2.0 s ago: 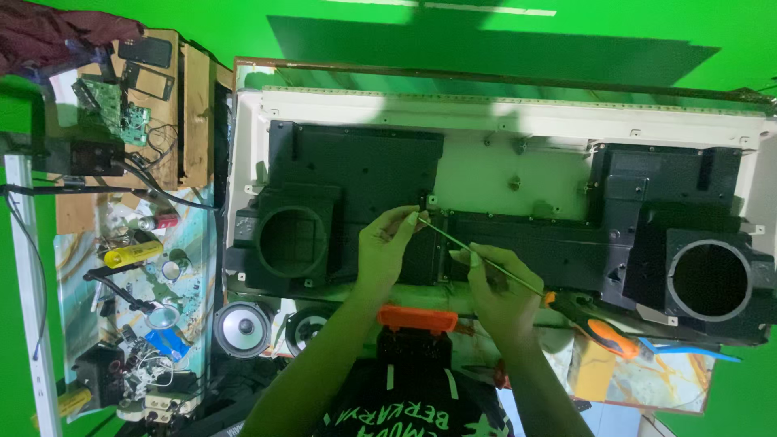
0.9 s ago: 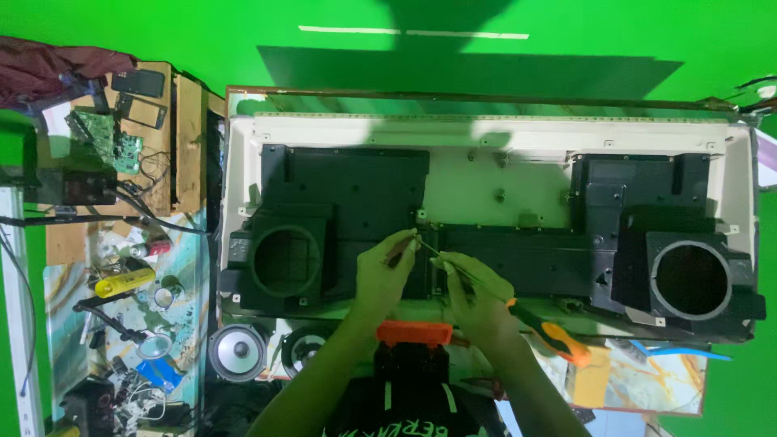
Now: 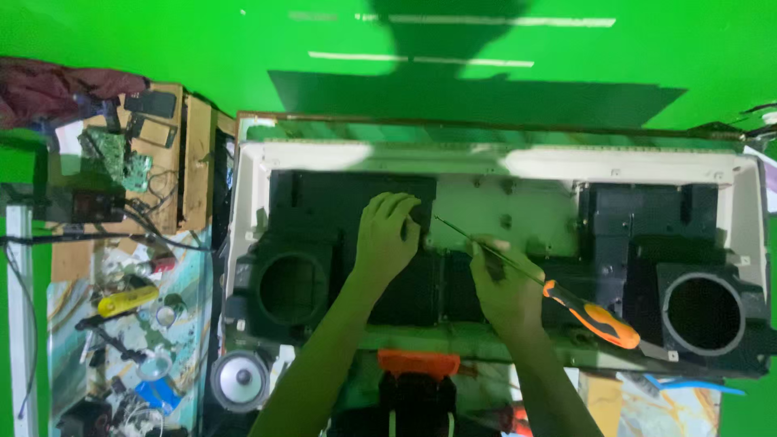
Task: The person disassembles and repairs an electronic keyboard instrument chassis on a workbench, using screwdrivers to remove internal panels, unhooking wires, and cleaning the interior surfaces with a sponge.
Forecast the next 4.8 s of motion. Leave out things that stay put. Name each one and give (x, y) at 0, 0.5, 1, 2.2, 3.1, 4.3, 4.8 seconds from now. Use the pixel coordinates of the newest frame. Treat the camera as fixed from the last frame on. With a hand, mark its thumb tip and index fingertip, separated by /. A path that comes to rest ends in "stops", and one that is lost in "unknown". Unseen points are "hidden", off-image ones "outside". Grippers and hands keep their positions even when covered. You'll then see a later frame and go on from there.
orange and black screwdriver: (548, 289) (522, 225) (505, 222) (492, 218) (452, 219) (452, 167) (452, 170)
small metal screw: (436, 217) (438, 180) (437, 179) (436, 184) hidden hidden hidden
left hand: (410, 221)/(413, 201) (424, 197)/(426, 175) (425, 196)/(423, 180) (424, 193)/(425, 173) (454, 207)/(438, 174) (447, 176)/(458, 150) (449, 181)/(452, 157)
right hand: (476, 253)/(479, 243) (467, 204)/(468, 195) (463, 204)/(467, 202) (457, 211)/(462, 199) (454, 223)/(451, 205) (459, 177)/(464, 132) (445, 172)/(456, 146)

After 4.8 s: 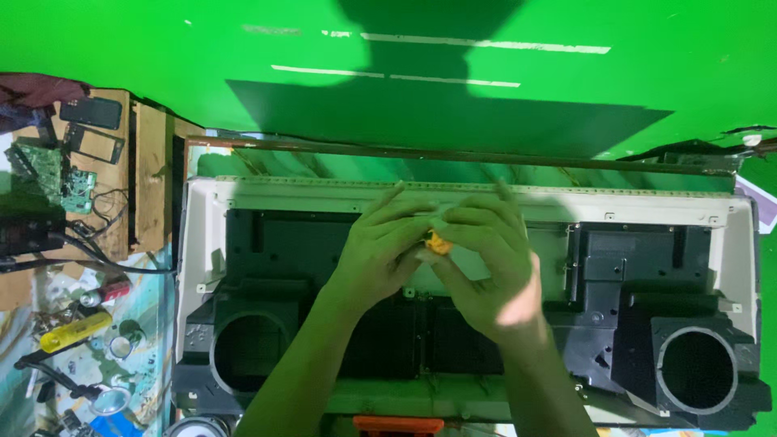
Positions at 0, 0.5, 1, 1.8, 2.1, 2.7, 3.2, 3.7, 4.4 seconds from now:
orange and black screwdriver: (436, 243) (429, 253) (414, 255) (433, 237) (430, 241) (434, 247) (425, 252) (349, 421) outside
left hand: (432, 247)/(435, 222) (431, 253)/(446, 228) (416, 252)/(428, 230) (426, 246)/(434, 229) (426, 249)/(432, 229) (425, 254)/(433, 230) (430, 281)/(425, 256) outside outside
right hand: (428, 253)/(441, 226) (417, 260)/(407, 236) (410, 252)/(397, 235) (437, 254)/(425, 222) (444, 263)/(423, 232) (441, 259)/(425, 237) (484, 280)/(481, 271) outside outside

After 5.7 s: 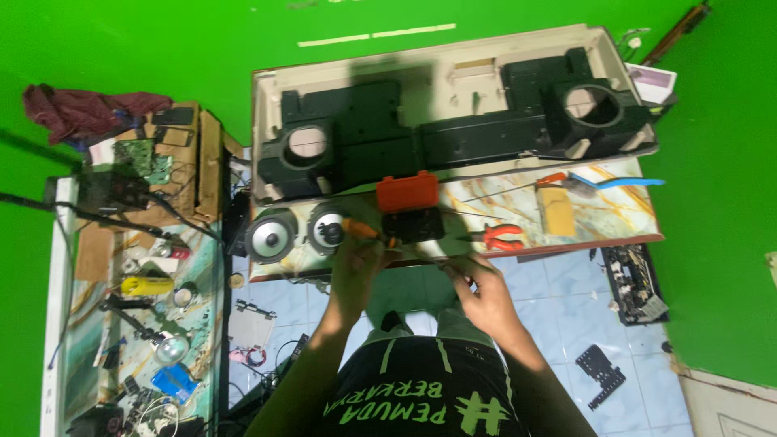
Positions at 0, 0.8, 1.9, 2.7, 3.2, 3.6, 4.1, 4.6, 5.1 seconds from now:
orange and black screwdriver: (393, 244) (497, 210) (475, 208) stops
left hand: (379, 249)/(377, 226) (496, 209)/(479, 184) (438, 216)/(429, 234) (275, 242)/(273, 234) (273, 174)/(253, 160) (286, 154)/(263, 126) (286, 156)/(271, 136) (286, 160)/(270, 140) (275, 129)/(268, 111)
right hand: (454, 273)/(448, 263) (550, 231)/(546, 220) (525, 210)/(521, 199) (413, 215)/(413, 206) (359, 162)/(365, 152) (322, 153)/(343, 134) (325, 150)/(335, 133) (325, 151)/(333, 134) (324, 141)/(331, 143)

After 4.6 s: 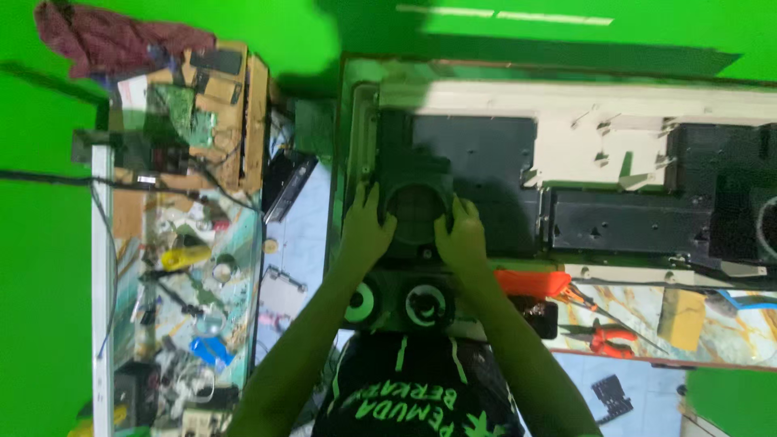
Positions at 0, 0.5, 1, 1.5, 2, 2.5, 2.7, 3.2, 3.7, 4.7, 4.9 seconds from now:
yellow sponge: (681, 318) (681, 318) (681, 318) (681, 318) (681, 318) (681, 318) (681, 318) (686, 309) (715, 380) (575, 303) (536, 279)
left hand: (392, 217)/(374, 184) (408, 217)/(404, 191) (467, 280)/(458, 286) (607, 357)/(597, 352) (761, 407)/(733, 402) (712, 345)/(730, 320) (686, 336)/(706, 296) (691, 332)/(713, 295) (759, 390)/(764, 372) (489, 280)/(505, 264) (448, 236)/(457, 215)
right hand: (443, 217)/(455, 193) (458, 228)/(464, 227) (534, 301)/(526, 296) (686, 403)/(682, 391) outside outside (728, 347)/(741, 333) (703, 340)/(714, 331) (718, 389)/(743, 360) (590, 309)/(607, 275) (548, 288)/(573, 249)

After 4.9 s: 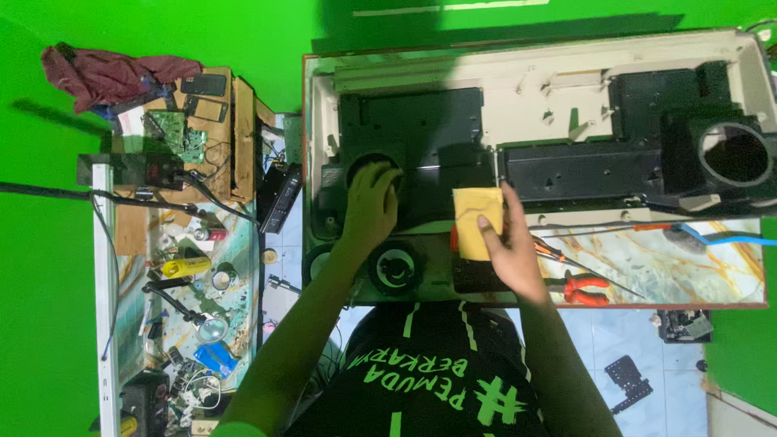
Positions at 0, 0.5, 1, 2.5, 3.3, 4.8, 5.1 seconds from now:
yellow sponge: (478, 222) (430, 181) (410, 153) (429, 171) (418, 183) (419, 185) (421, 199)
left hand: (391, 190)/(397, 170) (401, 170)/(395, 136) (396, 163)/(395, 131) (400, 170)/(391, 182) (404, 176)/(392, 194) (404, 175)/(391, 185) (401, 176)/(387, 189)
right hand: (482, 223)/(504, 186) (427, 180)/(447, 163) (410, 156)/(417, 136) (438, 178)/(434, 179) (430, 198)/(423, 187) (429, 190)/(414, 175) (426, 210)/(425, 200)

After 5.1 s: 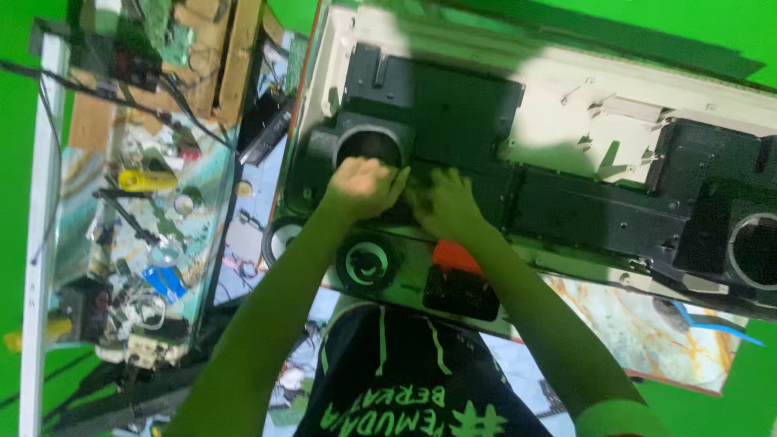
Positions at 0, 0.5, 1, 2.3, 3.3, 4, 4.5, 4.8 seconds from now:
yellow sponge: (416, 194) (423, 167) (424, 164) (474, 182) (465, 197) (456, 183) (423, 170) (408, 218)
left hand: (400, 170)/(380, 182) (403, 173)/(386, 177) (411, 178)/(389, 174) (409, 208)/(424, 181) (410, 201)/(423, 138) (423, 196)/(423, 143) (409, 169)/(423, 136) (405, 176)/(419, 141)
right hand: (417, 210)/(419, 198) (425, 186)/(422, 175) (431, 185)/(421, 161) (484, 194)/(472, 179) (482, 203)/(469, 195) (460, 193)/(458, 186) (433, 192)/(424, 176) (420, 225)/(408, 211)

